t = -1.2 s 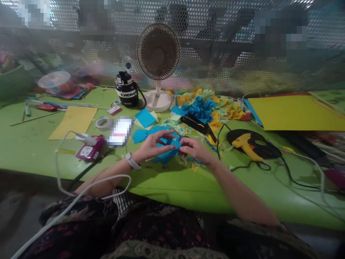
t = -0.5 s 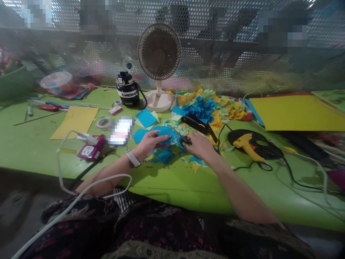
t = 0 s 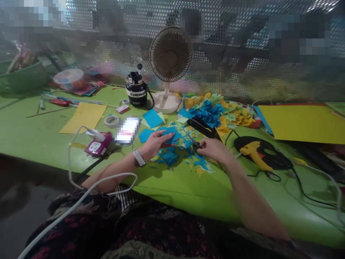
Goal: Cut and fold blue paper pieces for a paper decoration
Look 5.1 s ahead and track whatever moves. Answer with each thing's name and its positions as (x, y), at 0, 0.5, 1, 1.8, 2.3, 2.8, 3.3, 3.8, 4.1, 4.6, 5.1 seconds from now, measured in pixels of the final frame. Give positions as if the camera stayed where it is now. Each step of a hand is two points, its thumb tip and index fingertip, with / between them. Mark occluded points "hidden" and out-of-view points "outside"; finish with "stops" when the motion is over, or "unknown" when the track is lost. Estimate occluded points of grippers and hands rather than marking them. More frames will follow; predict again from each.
black-handled scissors: (193, 143) (189, 136) (186, 140) (185, 140) (186, 140) (187, 138) (191, 142) (191, 145) hidden hidden hidden
small folded blue paper piece: (171, 135) (169, 132) (169, 132) (169, 132) (169, 133) (170, 133) (172, 134) (174, 137) (179, 142) stops
left hand: (175, 134)/(172, 134) (170, 127)/(168, 130) (171, 128)/(169, 130) (172, 129)/(170, 131) (172, 129)/(169, 131) (173, 129)/(170, 131) (172, 130)/(170, 131) (174, 135)/(169, 132) (177, 138)/(174, 134) (179, 140)/(180, 142) (182, 149)/(183, 145)
right hand: (199, 150)/(201, 149) (189, 144)/(195, 140) (186, 147)/(192, 141) (188, 147)/(192, 144) (188, 147)/(193, 145) (189, 145)/(193, 144) (195, 147)/(198, 148) (198, 149)/(199, 150) (188, 145)/(182, 139) (184, 145)/(184, 147) (184, 144)/(186, 147)

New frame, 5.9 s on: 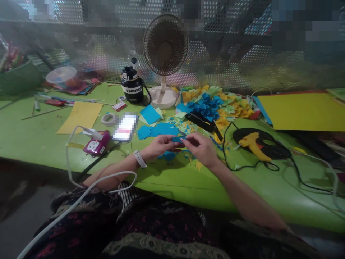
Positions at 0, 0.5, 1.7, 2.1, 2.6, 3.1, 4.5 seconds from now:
left hand: (181, 144)/(182, 142) (181, 144)/(182, 141) (181, 142)/(177, 145) (178, 139)/(173, 141) (178, 134)/(174, 139) (180, 141)/(176, 146) (182, 144)/(183, 145)
right hand: (183, 140)/(184, 142) (181, 139)/(187, 141) (181, 142)/(187, 145) (185, 136)/(191, 142) (179, 145)/(180, 147) (182, 144)/(178, 145) (182, 139)/(184, 142)

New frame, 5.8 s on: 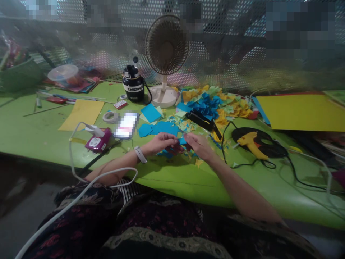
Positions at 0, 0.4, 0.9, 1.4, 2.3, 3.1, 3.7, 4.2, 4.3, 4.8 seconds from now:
black-handled scissors: hidden hidden hidden hidden hidden (192, 137) (197, 137) (186, 135) stops
small folded blue paper piece: (182, 141) (179, 143) (182, 140) (183, 139) (180, 142) (177, 135) (175, 131) (172, 126) (172, 126) (175, 127)
left hand: (182, 142)/(179, 145) (183, 146)/(178, 150) (183, 142)/(178, 146) (182, 140)/(181, 146) (183, 145)/(178, 150) (179, 133)/(175, 136) (176, 130)/(172, 131) (172, 124)/(170, 125) (172, 124)/(170, 125) (174, 126)/(172, 128)
right hand: (183, 134)/(188, 146) (179, 140)/(188, 148) (182, 136)/(189, 145) (184, 134)/(189, 144) (180, 138)/(187, 147) (193, 141)/(197, 139) (202, 143)/(205, 142) (182, 144)/(189, 141) (181, 146)/(188, 142) (181, 147)/(186, 143)

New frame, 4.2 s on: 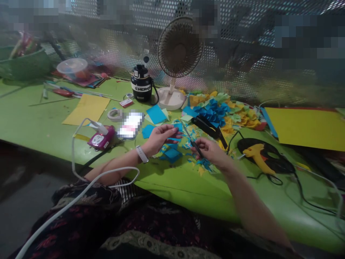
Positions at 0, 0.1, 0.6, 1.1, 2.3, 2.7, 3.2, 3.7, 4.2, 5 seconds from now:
left hand: (179, 128)/(175, 129) (179, 128)/(176, 129) (181, 131)/(177, 132) (183, 134)/(178, 137) (184, 136)/(176, 138) (183, 134)/(175, 136) (182, 133)/(176, 136) stops

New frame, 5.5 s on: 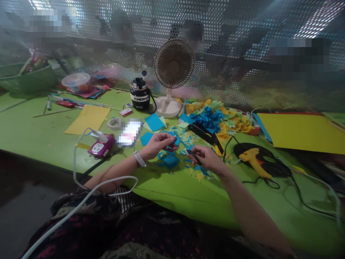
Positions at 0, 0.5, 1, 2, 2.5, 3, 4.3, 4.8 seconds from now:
black-handled scissors: (188, 150) (189, 151) (190, 149) (193, 141) (192, 147) (188, 145) hidden hidden
small folded blue paper piece: (177, 141) (178, 141) (178, 141) (174, 148) (178, 146) (180, 147) (183, 149) (183, 150)
left hand: (177, 138)/(173, 141) (178, 139)/(173, 143) (178, 139)/(174, 142) (176, 154)/(177, 148) (180, 148)/(177, 149) (180, 147)/(177, 150) (182, 147)/(180, 150) (182, 149)/(181, 153)
right hand: (184, 156)/(192, 158) (184, 158)/(191, 158) (185, 156)/(193, 156) (193, 147)/(197, 147) (193, 152)/(198, 153) (190, 151)/(186, 143) (186, 150)/(187, 149) (185, 150)/(187, 151)

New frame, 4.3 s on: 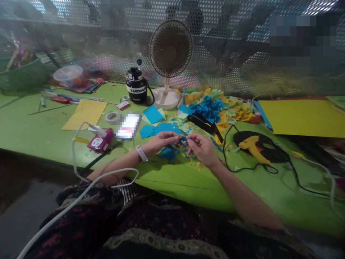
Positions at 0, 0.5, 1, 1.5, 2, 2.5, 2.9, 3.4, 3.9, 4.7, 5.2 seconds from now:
small folded blue paper piece: (183, 140) (183, 140) (181, 141) (179, 140) (189, 134) (178, 137) (180, 136) (180, 139) stops
left hand: (182, 138)/(180, 140) (181, 139)/(180, 143) (183, 143)/(180, 146) (181, 143)/(176, 145) (171, 127)/(169, 129) (173, 139)/(171, 137) (178, 140)/(178, 133) (179, 142)/(179, 140) (180, 144)/(182, 138) (180, 142)/(176, 142) (179, 142)/(176, 142)
right hand: (185, 139)/(186, 139) (184, 140)/(186, 141) (182, 142)/(185, 143) (183, 140)/(185, 141) (191, 132)/(193, 135) (183, 141)/(185, 142) (184, 140)/(184, 142) (183, 140)/(184, 142) (182, 142)/(184, 143) (182, 141)/(186, 135) (183, 140)/(186, 135)

